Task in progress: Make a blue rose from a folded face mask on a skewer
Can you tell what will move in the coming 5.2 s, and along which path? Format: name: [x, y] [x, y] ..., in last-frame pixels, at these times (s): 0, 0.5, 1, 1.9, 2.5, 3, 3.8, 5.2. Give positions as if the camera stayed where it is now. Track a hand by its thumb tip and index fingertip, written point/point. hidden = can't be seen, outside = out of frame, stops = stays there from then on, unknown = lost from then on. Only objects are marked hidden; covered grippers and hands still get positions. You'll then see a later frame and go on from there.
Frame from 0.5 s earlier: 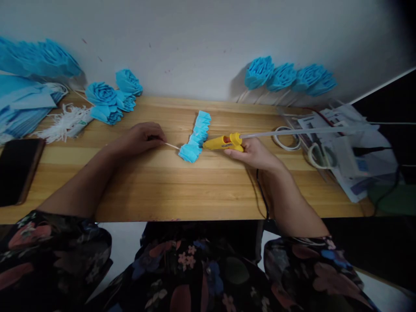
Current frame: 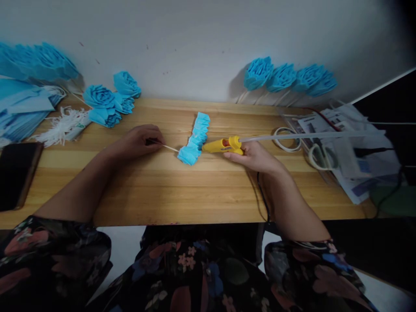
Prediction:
yellow hot glue gun: [226, 145] [231, 142] [232, 130] [227, 139] [220, 142] [219, 143] [221, 143] hidden
right hand: [221, 155]/[226, 156] [225, 152]/[232, 155] [226, 137]/[226, 150] [218, 150]/[223, 154] [214, 152]/[218, 156] [213, 152]/[212, 152] [215, 152]/[217, 154] unknown

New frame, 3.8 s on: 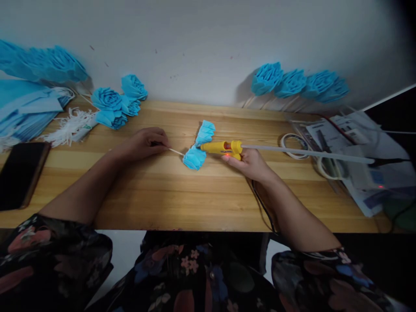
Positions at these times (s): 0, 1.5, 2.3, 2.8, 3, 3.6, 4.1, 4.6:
yellow hot glue gun: [226, 148] hidden [236, 150] [240, 139] [240, 138] [233, 142] [230, 144] [229, 145]

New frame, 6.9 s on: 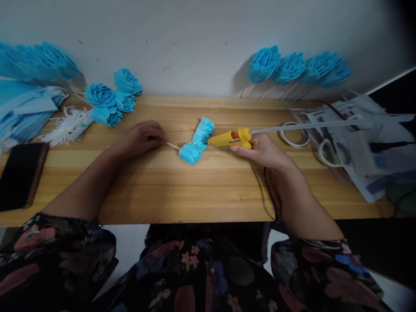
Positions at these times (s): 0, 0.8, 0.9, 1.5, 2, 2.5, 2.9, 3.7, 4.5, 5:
yellow hot glue gun: [235, 138] [237, 138] [242, 133] [236, 128] [233, 131] [230, 132] [229, 133] [230, 133] [233, 133] [237, 133]
left hand: [167, 141]/[165, 145] [167, 141]/[166, 145] [166, 141]/[166, 145] [169, 150]/[166, 154] stops
right hand: [226, 150]/[231, 150] [231, 149]/[239, 151] [234, 144]/[239, 149] [227, 138]/[230, 147] [225, 141]/[229, 150] [221, 143]/[228, 150] [220, 144]/[226, 151] [221, 144]/[229, 150] [225, 145]/[234, 149] [229, 144]/[238, 148]

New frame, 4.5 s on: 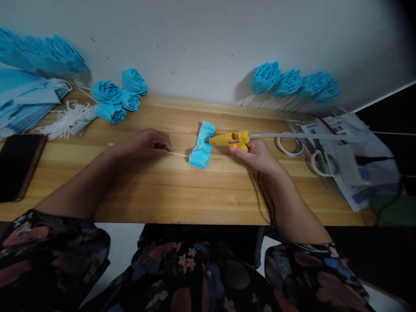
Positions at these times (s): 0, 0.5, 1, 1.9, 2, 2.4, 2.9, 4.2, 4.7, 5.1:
yellow hot glue gun: [234, 139] [238, 139] [238, 139] [234, 143] [234, 144] [233, 144] [233, 144] [242, 130] [234, 136] [232, 137]
left hand: [172, 152]/[168, 155] [172, 152]/[168, 155] [172, 152]/[167, 155] [168, 152]/[165, 157] [167, 151]/[164, 156] [168, 148]/[165, 152] [170, 145]/[166, 151] stops
right hand: [226, 149]/[233, 154] [230, 148]/[238, 153] [231, 149]/[237, 151] [228, 154]/[231, 155] [228, 154]/[234, 157] [227, 154]/[237, 158] [227, 154]/[234, 157] [234, 138]/[229, 148] [228, 144]/[228, 154] [224, 146]/[227, 154]

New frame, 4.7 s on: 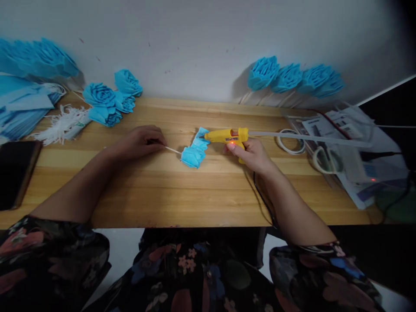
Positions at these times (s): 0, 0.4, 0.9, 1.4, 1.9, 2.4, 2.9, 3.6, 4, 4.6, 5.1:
right hand: [226, 144]/[226, 153] [221, 146]/[226, 154] [219, 146]/[227, 155] [218, 146]/[227, 154] [218, 147]/[228, 155] [221, 148]/[230, 154] [224, 148]/[233, 153] [227, 149]/[233, 152] stops

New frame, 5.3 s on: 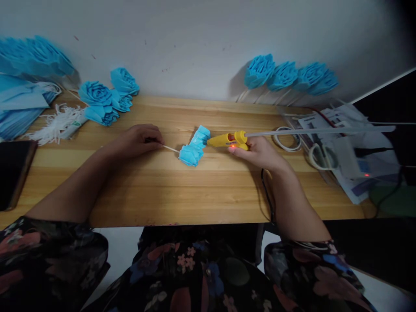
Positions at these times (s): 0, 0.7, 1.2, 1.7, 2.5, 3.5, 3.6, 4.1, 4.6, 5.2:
yellow hot glue gun: [231, 140] [232, 138] [239, 134] [236, 132] [233, 133] [235, 130] [236, 130] [235, 132] [234, 133] [227, 138]
right hand: [224, 150]/[229, 152] [226, 150]/[230, 152] [229, 146]/[237, 151] [227, 141]/[236, 149] [224, 143]/[237, 148] [227, 141]/[233, 147] [228, 139]/[234, 148] [228, 143]/[232, 148] [226, 143]/[230, 148] [221, 147]/[219, 145]

